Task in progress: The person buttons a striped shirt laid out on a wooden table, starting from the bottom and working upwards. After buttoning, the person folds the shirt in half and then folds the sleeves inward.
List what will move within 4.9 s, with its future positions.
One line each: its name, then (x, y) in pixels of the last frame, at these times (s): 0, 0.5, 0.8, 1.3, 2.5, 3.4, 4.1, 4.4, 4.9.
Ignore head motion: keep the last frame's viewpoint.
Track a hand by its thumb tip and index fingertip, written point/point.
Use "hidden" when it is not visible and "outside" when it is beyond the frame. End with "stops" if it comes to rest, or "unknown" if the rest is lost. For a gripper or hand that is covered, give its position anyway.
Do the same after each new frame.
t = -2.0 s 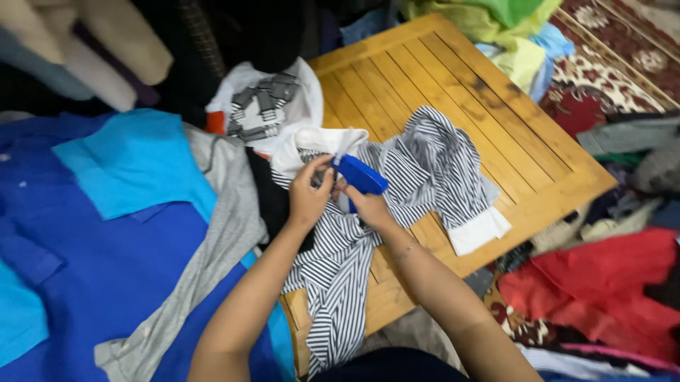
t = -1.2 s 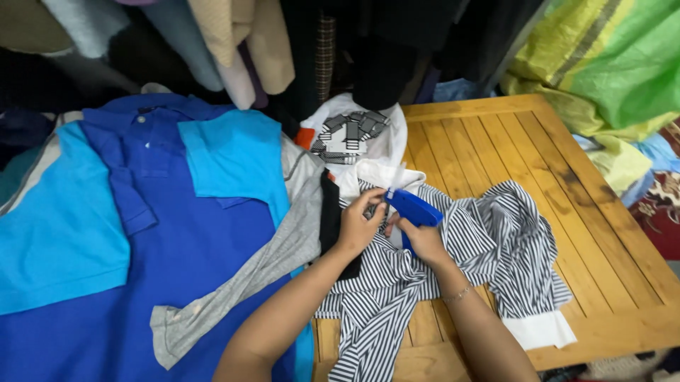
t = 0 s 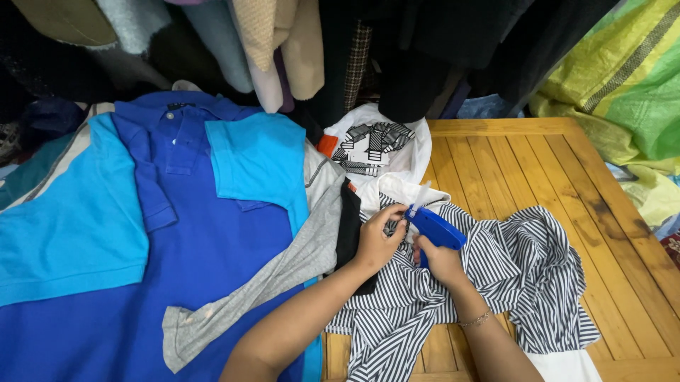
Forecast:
striped shirt with white collar: (433, 289) (433, 288) (435, 288) (431, 287) (419, 266) (424, 269) (436, 274) (436, 277) (452, 284)
blue tagging gun: (437, 229) (440, 228) (443, 228) (446, 226) (401, 125) (381, 157) stops
black-and-white hang tag: (398, 225) (403, 220) (400, 219) (402, 221) (403, 210) (403, 210) (403, 210) (403, 210) (424, 220)
left hand: (403, 221)/(407, 207) (401, 219)/(402, 205) (398, 216)/(397, 200) (400, 217)/(400, 199) (365, 173)/(358, 163) (361, 192)/(359, 170) (364, 205)/(360, 184) (365, 216)/(361, 202) (399, 225)/(399, 220)
right hand: (409, 236)/(407, 249) (402, 230)/(406, 237) (404, 229)/(405, 235) (422, 230)/(413, 236) (386, 116)/(374, 116) (400, 149)/(411, 148) (433, 216)/(446, 208) (441, 209)/(448, 208) (473, 210)/(476, 209)

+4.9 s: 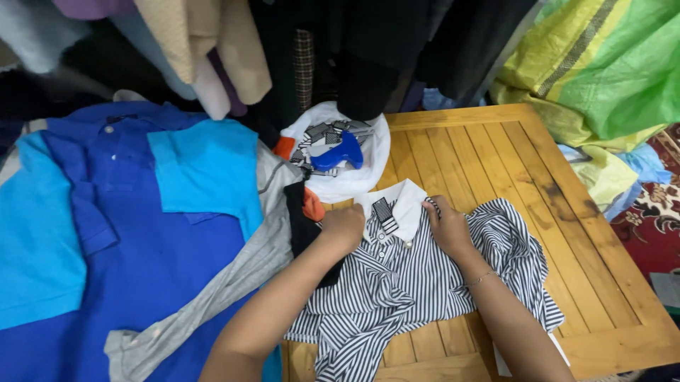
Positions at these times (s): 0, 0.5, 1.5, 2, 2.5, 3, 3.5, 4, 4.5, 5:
striped shirt with white collar: (409, 278) (467, 285) (503, 242) (476, 225) (473, 207) (482, 194) (480, 188) (484, 199) (515, 224) (517, 236)
black-and-white hang tag: (385, 215) (448, 218) (501, 183) (463, 151) (453, 133) (452, 115) (449, 120) stops
left hand: (355, 224)/(355, 219) (433, 222)/(429, 217) (481, 192)/(479, 159) (432, 160)/(429, 154) (425, 135)/(431, 138) (435, 123)/(436, 110) (431, 158)/(425, 124) (404, 162)/(410, 146) (415, 160)/(422, 134) (526, 254)/(508, 231)
right hand: (426, 204)/(430, 202) (496, 203)/(504, 202) (575, 176)/(575, 181) (538, 137)/(544, 136) (516, 126)/(520, 122) (513, 110)/(521, 101) (514, 162)/(516, 168) (529, 225)/(535, 198) (603, 265)/(601, 235) (547, 256)/(565, 222)

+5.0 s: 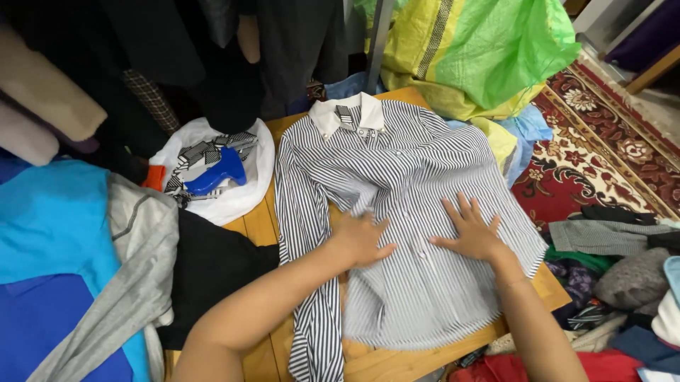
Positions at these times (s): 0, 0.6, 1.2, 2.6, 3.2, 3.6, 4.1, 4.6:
striped shirt with white collar: (404, 225) (408, 243) (390, 219) (390, 205) (390, 204) (390, 205) (387, 205) (390, 213)
left hand: (398, 247)/(386, 224) (368, 190)/(367, 188) (344, 172)/(328, 154) (376, 152)/(359, 152) (359, 152)/(360, 154) (360, 157)/(360, 154) (371, 159)/(369, 157) (377, 182)/(372, 181)
right hand: (431, 240)/(444, 202) (448, 206)/(457, 205) (378, 150)/(391, 133) (383, 148)/(379, 146) (367, 154)/(366, 149) (368, 153)/(368, 152) (383, 150)/(377, 144) (385, 178)/(384, 175)

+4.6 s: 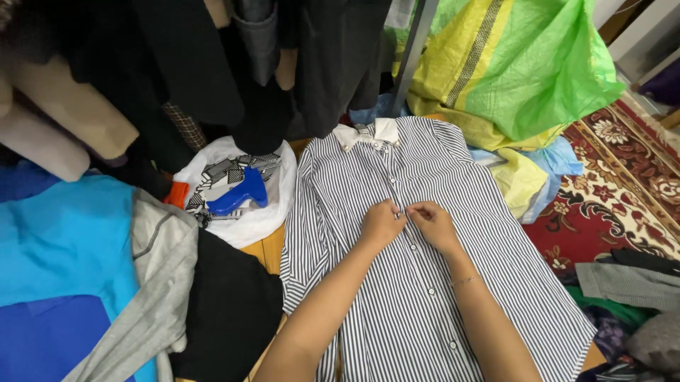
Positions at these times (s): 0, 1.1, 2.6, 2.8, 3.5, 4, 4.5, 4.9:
striped shirt with white collar: (412, 249) (411, 252) (413, 269) (412, 268) (412, 270) (412, 274) (411, 284) (410, 287)
left hand: (402, 217)/(396, 214) (393, 218)/(394, 215) (411, 256)/(405, 255) (411, 256)/(405, 256) (409, 252)/(403, 256) (411, 272)/(410, 253) (421, 300)/(425, 299) (422, 304)/(423, 304)
right hand: (409, 212)/(408, 208) (403, 215)/(401, 212) (415, 256)/(413, 248) (414, 254)/(412, 249) (415, 252)/(412, 249) (430, 257)/(429, 250) (433, 300)/(427, 292) (433, 305)/(427, 299)

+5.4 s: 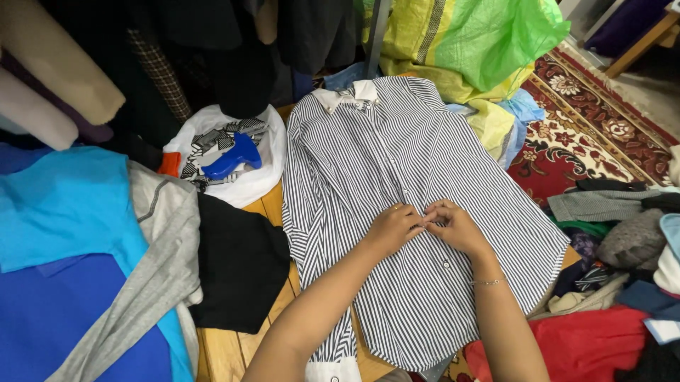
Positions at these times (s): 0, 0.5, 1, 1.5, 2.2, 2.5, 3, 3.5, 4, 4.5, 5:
left hand: (421, 230)/(419, 228) (418, 227)/(419, 228) (424, 246)/(420, 228) (446, 273)/(447, 267) (449, 262)/(441, 266) (444, 266)/(445, 269) (443, 268)/(442, 273) (437, 267)/(438, 265) (442, 273)/(440, 275) (438, 275)/(442, 262) (438, 272)/(442, 260)
right hand: (424, 225)/(425, 221) (423, 226)/(422, 222) (428, 219)/(426, 214) (455, 269)/(450, 261) (447, 270)/(448, 264) (446, 269)/(448, 266) (448, 271)/(447, 268) (451, 269)/(447, 263) (448, 281)/(446, 273) (448, 277)/(444, 270) (452, 269)/(455, 264)

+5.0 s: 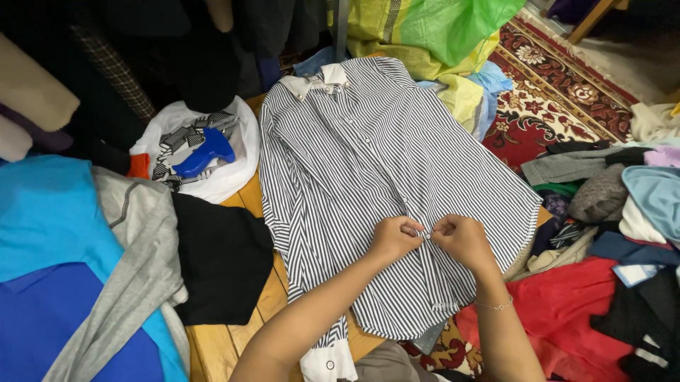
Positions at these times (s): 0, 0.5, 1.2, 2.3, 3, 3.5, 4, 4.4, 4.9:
left hand: (420, 241)/(423, 229) (421, 240)/(426, 228) (420, 235)/(423, 224) (419, 234)/(422, 226) (416, 234)/(421, 220) (415, 234)/(421, 213) (422, 236)/(421, 214) (423, 238)/(420, 206) (427, 244)/(408, 195)
right hand: (433, 236)/(436, 231) (436, 234)/(438, 230) (427, 237)/(427, 232) stops

